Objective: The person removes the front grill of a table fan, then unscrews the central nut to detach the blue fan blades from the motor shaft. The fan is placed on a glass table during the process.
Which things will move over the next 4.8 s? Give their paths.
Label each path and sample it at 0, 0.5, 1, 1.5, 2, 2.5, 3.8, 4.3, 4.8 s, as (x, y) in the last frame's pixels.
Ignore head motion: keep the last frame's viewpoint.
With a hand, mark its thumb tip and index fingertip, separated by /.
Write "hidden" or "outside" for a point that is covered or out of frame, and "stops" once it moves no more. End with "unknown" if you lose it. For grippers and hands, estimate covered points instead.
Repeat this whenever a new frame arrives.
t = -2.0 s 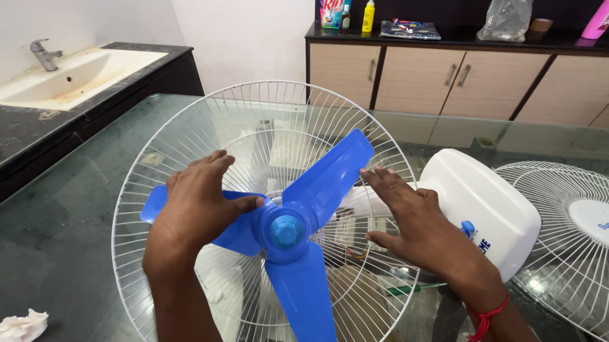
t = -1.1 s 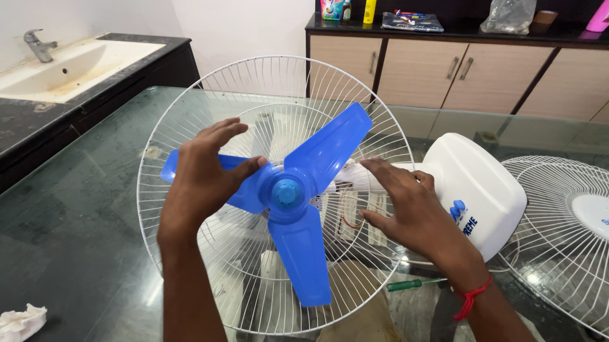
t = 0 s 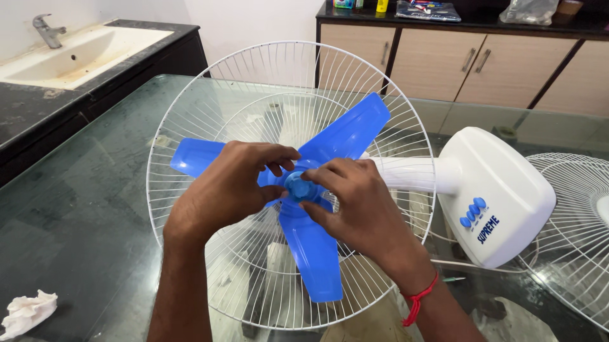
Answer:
left hand: (288, 193)/(299, 155) (293, 201)/(310, 161) (293, 201)/(310, 169) (298, 201)/(304, 168) (290, 203)/(298, 166) (292, 197)/(301, 171) (291, 210)/(275, 184) (298, 210)/(275, 188) (290, 204)/(268, 187)
right hand: (304, 211)/(305, 181) (301, 208)/(313, 183) (303, 207)/(314, 181) (308, 206)/(314, 176) (296, 207)/(310, 176) (304, 203)/(312, 178) (321, 204)/(303, 170) (321, 206)/(299, 178) (323, 200)/(308, 180)

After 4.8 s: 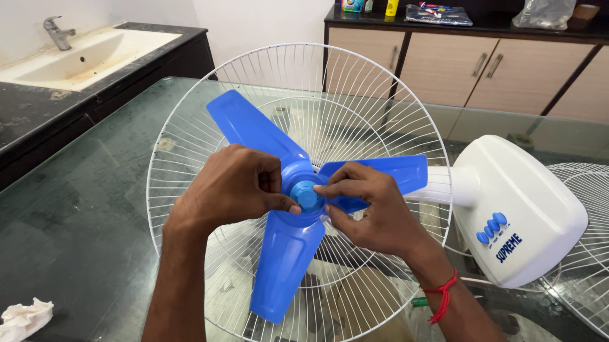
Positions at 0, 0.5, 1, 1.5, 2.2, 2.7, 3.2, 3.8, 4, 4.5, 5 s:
left hand: (294, 214)/(271, 196) (304, 225)/(276, 201) (293, 212)/(270, 192) (306, 223)/(282, 199) (297, 214)/(274, 192) (298, 211)/(275, 189) (293, 214)/(269, 192) (296, 209)/(271, 189) (292, 204)/(264, 187) (299, 214)/(276, 193) (292, 215)/(269, 194)
right hand: (329, 210)/(313, 189) (325, 220)/(303, 170) (335, 212)/(316, 181) (327, 221)/(302, 175) (336, 213)/(320, 173) (334, 220)/(313, 179) (337, 220)/(318, 167) (337, 220)/(316, 181) (339, 215)/(319, 182) (333, 221)/(311, 178) (338, 217)/(318, 171)

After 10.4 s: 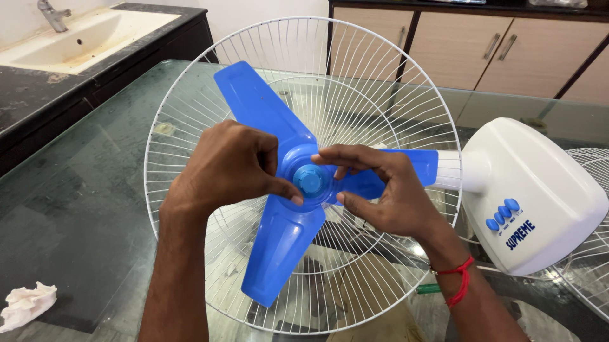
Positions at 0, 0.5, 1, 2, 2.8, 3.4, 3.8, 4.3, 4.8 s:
right hand: (340, 201)/(323, 154) (337, 199)/(323, 165) (334, 207)/(316, 160) (329, 207)/(312, 162) (331, 205)/(316, 159) (339, 198)/(324, 152) (330, 203)/(317, 161) (338, 199)/(323, 151) (335, 200)/(322, 163)

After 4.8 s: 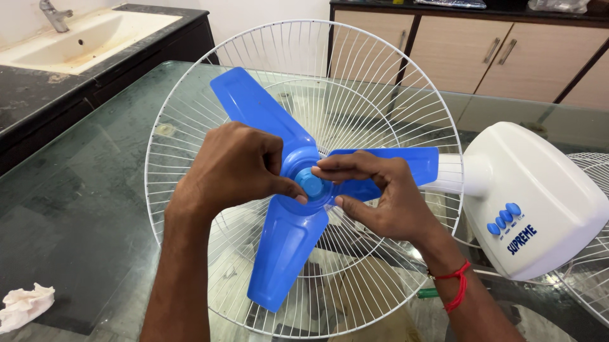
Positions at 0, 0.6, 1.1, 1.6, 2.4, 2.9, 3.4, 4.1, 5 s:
right hand: (337, 202)/(324, 165) (329, 209)/(312, 162) (343, 196)/(328, 159) (331, 206)/(315, 161) (330, 208)/(314, 160) (341, 196)/(325, 160) (329, 203)/(316, 160) (326, 206)/(310, 161) (331, 201)/(315, 163)

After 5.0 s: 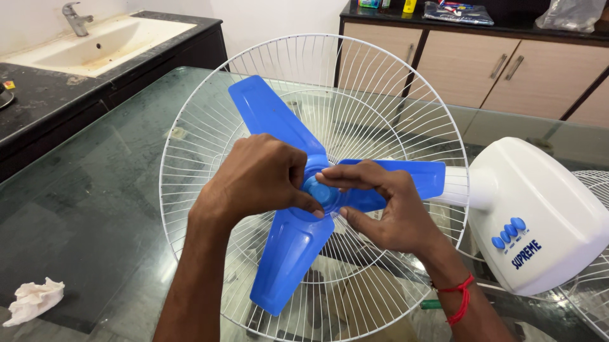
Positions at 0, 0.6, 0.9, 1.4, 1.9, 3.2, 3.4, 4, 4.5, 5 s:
left hand: (315, 213)/(289, 189) (309, 215)/(281, 190) (307, 205)/(279, 184) (306, 212)/(282, 188) (306, 204)/(276, 183) (313, 212)/(287, 189) (309, 206)/(282, 184) (313, 216)/(291, 191) (307, 193)/(278, 175) (313, 211)/(290, 188)
right hand: (341, 211)/(327, 173) (338, 219)/(323, 173) (345, 211)/(331, 177) (343, 215)/(326, 173) (348, 208)/(334, 181) (339, 217)/(324, 176) (345, 212)/(332, 177) (340, 215)/(326, 174) (356, 206)/(341, 176) (342, 213)/(327, 173)

